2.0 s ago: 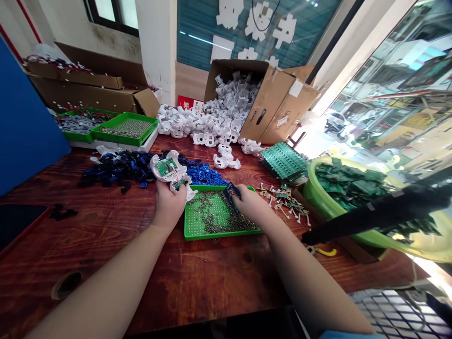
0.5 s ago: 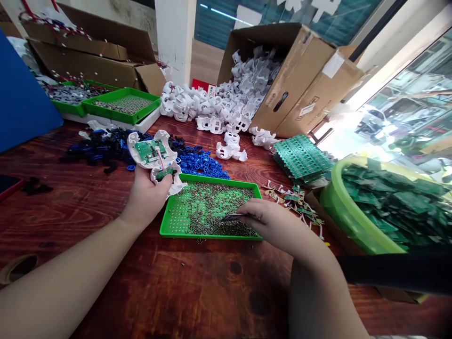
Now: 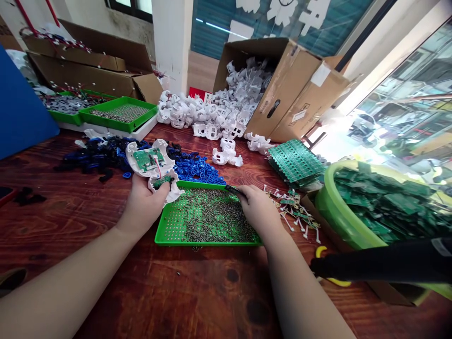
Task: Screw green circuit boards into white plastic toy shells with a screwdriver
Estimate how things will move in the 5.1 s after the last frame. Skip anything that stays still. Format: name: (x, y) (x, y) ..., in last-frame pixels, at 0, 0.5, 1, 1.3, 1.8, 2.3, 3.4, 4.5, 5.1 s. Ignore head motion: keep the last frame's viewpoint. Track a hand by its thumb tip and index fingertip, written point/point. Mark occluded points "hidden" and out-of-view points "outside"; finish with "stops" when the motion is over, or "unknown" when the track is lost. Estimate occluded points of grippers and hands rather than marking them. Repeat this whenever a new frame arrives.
dark printed card: (234, 191) (235, 202) (239, 205) (250, 197) (210, 202) (235, 196) (221, 216) (207, 206) (238, 202)
left hand: (170, 180)/(167, 166) (170, 180)/(164, 164) (168, 179)/(161, 163) (168, 178)/(163, 164) (170, 173)/(165, 161) (169, 172)/(162, 158) (169, 181)/(164, 164) stops
right hand: (238, 195)/(233, 191) (236, 206)/(232, 205) (239, 198)/(243, 200) (254, 203)/(252, 200) (213, 203)/(213, 189) (241, 199)/(240, 198) (231, 214)/(225, 217) (209, 213)/(207, 206) (244, 211)/(241, 205)

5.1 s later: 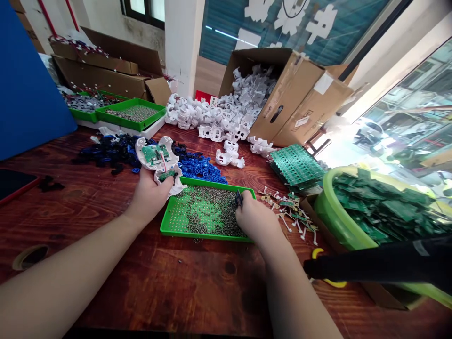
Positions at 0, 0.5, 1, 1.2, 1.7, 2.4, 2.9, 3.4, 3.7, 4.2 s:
white plastic toy shell with green circuit boards: (158, 159) (162, 158) (164, 159) stops
dark printed card: (239, 200) (222, 203) (220, 216) (230, 223) (227, 190) (240, 211) (239, 197) (234, 201) (226, 194) (230, 198)
right hand: (244, 208)/(241, 203) (226, 206)/(225, 206) (224, 212)/(227, 206) (233, 225)/(236, 219) (230, 195)/(233, 188) (242, 214)/(245, 208) (239, 203)/(242, 197) (233, 203)/(237, 199) (227, 200)/(230, 194) (228, 202)/(232, 198)

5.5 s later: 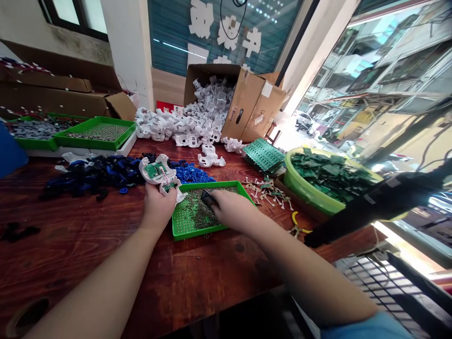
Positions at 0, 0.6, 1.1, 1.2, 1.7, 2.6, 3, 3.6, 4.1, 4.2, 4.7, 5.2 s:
dark printed card: (210, 200) (246, 193) (230, 184) (234, 185) (232, 191) (237, 187) (226, 192) (233, 192) (243, 195) (244, 198) (238, 185) (240, 186)
right hand: (209, 207)/(210, 201) (243, 198)/(247, 191) (229, 190)/(233, 184) (233, 189)/(237, 185) (235, 193)/(239, 189) (236, 191)/(242, 189) (227, 192)/(232, 187) (234, 194)/(235, 189) (247, 198)/(249, 194) (244, 201)/(245, 198) (237, 190)/(242, 186) (237, 191)/(241, 187)

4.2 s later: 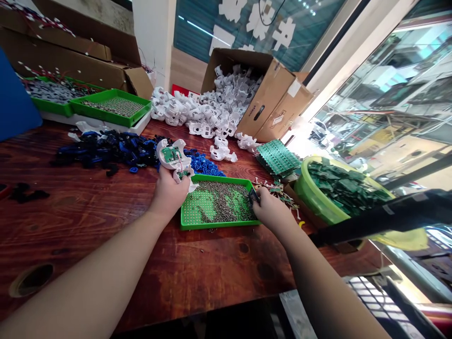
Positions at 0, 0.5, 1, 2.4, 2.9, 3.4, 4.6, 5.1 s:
dark printed card: (254, 198) (249, 184) (250, 185) (255, 201) (258, 199) (255, 200) (244, 197) (248, 190)
right hand: (254, 201)/(254, 198) (247, 189)/(252, 186) (246, 189)/(251, 186) (253, 203)/(259, 202) (260, 201)/(261, 200) (258, 203)/(258, 201) (247, 201)/(247, 199) (246, 193)/(252, 192)

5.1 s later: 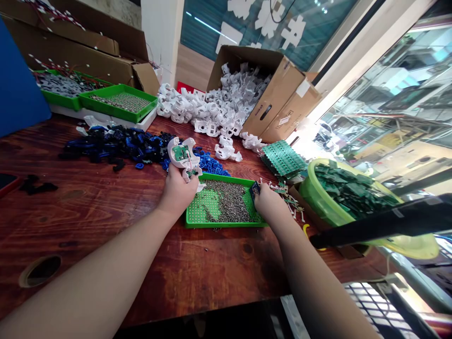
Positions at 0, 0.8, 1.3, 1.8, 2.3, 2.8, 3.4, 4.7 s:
white plastic toy shell with green circuit boards: (184, 156) (184, 157) (185, 158) (174, 154) (176, 156) (179, 157) stops
dark printed card: (254, 191) (233, 185) (232, 185) (205, 184) (251, 195) (228, 193) (235, 200) (247, 202)
left hand: (196, 168)/(190, 160) (194, 168)/(189, 160) (195, 168)/(190, 161) (188, 162)/(182, 155) (189, 162)/(183, 156) unknown
right hand: (252, 194)/(258, 193) (234, 188)/(236, 185) (232, 188)/(237, 185) (206, 187)/(207, 186) (250, 196)/(255, 194) (229, 202)/(233, 197) (233, 207)/(237, 200) (248, 202)/(250, 201)

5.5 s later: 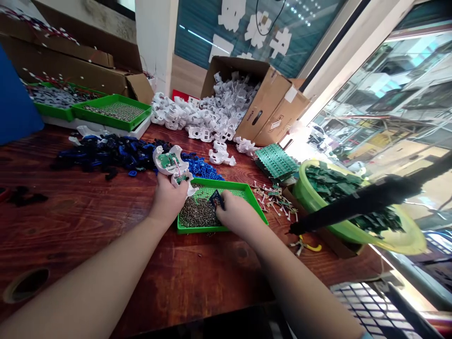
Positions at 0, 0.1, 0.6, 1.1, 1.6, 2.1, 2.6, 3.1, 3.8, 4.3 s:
white plastic toy shell with green circuit boards: (172, 165) (172, 164) (155, 158) (151, 157) (145, 156) (140, 158) (141, 157) (146, 155) (196, 207) (217, 223)
dark printed card: (217, 201) (207, 200) (218, 187) (202, 188) (209, 188) (185, 193) (179, 183) (181, 190) stops
black electric screwdriver: (357, 204) (357, 204) (357, 204) (357, 204) (357, 204) (357, 204) (357, 204) (357, 204) (333, 187) (304, 184)
left hand: (186, 174)/(180, 166) (185, 174)/(180, 166) (174, 164)/(167, 155) (170, 161)/(162, 154) (162, 158)/(154, 152) (156, 157)/(148, 152) (157, 158)/(149, 152) (169, 159)/(163, 151) (216, 217)/(195, 201) (231, 225)/(218, 229)
right hand: (221, 206)/(220, 204) (212, 206)/(210, 202) (214, 185)/(219, 182) (200, 187)/(204, 183) (206, 184)/(211, 174) (184, 189)/(187, 177) (175, 180)/(183, 173) (365, 250)/(437, 239) (328, 201)/(332, 189) (313, 192)/(297, 186)

